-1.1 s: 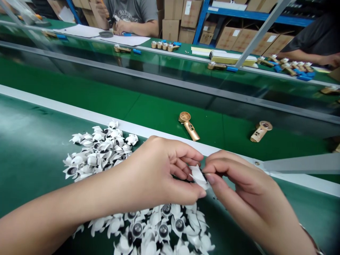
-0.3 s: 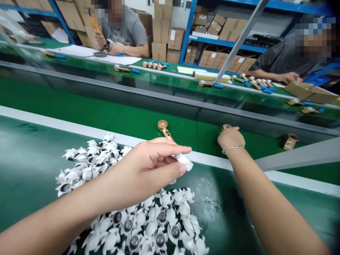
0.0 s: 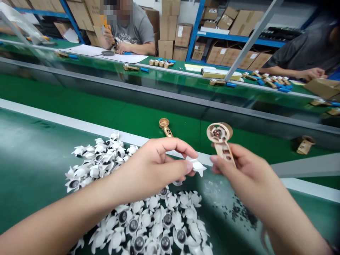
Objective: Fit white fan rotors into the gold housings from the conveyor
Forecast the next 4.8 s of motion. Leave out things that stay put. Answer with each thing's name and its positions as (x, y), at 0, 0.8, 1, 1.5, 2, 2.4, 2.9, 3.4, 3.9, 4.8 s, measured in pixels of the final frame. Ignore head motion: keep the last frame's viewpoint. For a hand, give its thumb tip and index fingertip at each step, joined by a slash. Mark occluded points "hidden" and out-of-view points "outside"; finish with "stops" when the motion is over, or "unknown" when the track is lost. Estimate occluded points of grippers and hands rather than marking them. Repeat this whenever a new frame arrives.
gold fan housing: (222, 142) (224, 169) (222, 170) (215, 171) (202, 173) (217, 139) stops
white fan rotor: hidden hidden hidden hidden hidden hidden hidden hidden (202, 170) (197, 159)
gold fan housing: (305, 145) (305, 145) (305, 145) (305, 145) (305, 145) (305, 145) (305, 145) (305, 145) (305, 145) (227, 122)
left hand: (193, 163)/(195, 160) (197, 175)/(201, 148) (195, 174)/(203, 152) (193, 176)/(204, 152) (189, 185)/(193, 139) (173, 171)/(180, 170) (172, 166)/(175, 163) (169, 164)/(170, 159) (210, 187)/(210, 169) (203, 170)/(202, 153)
right hand: (213, 153)/(213, 154) (205, 181)/(205, 180) (203, 181)/(204, 180) (202, 184)/(204, 189) (199, 186)/(200, 188) (216, 144)/(222, 143) (234, 212)/(226, 209) (226, 208)/(224, 218) (211, 175)/(208, 179) (215, 123)/(221, 121)

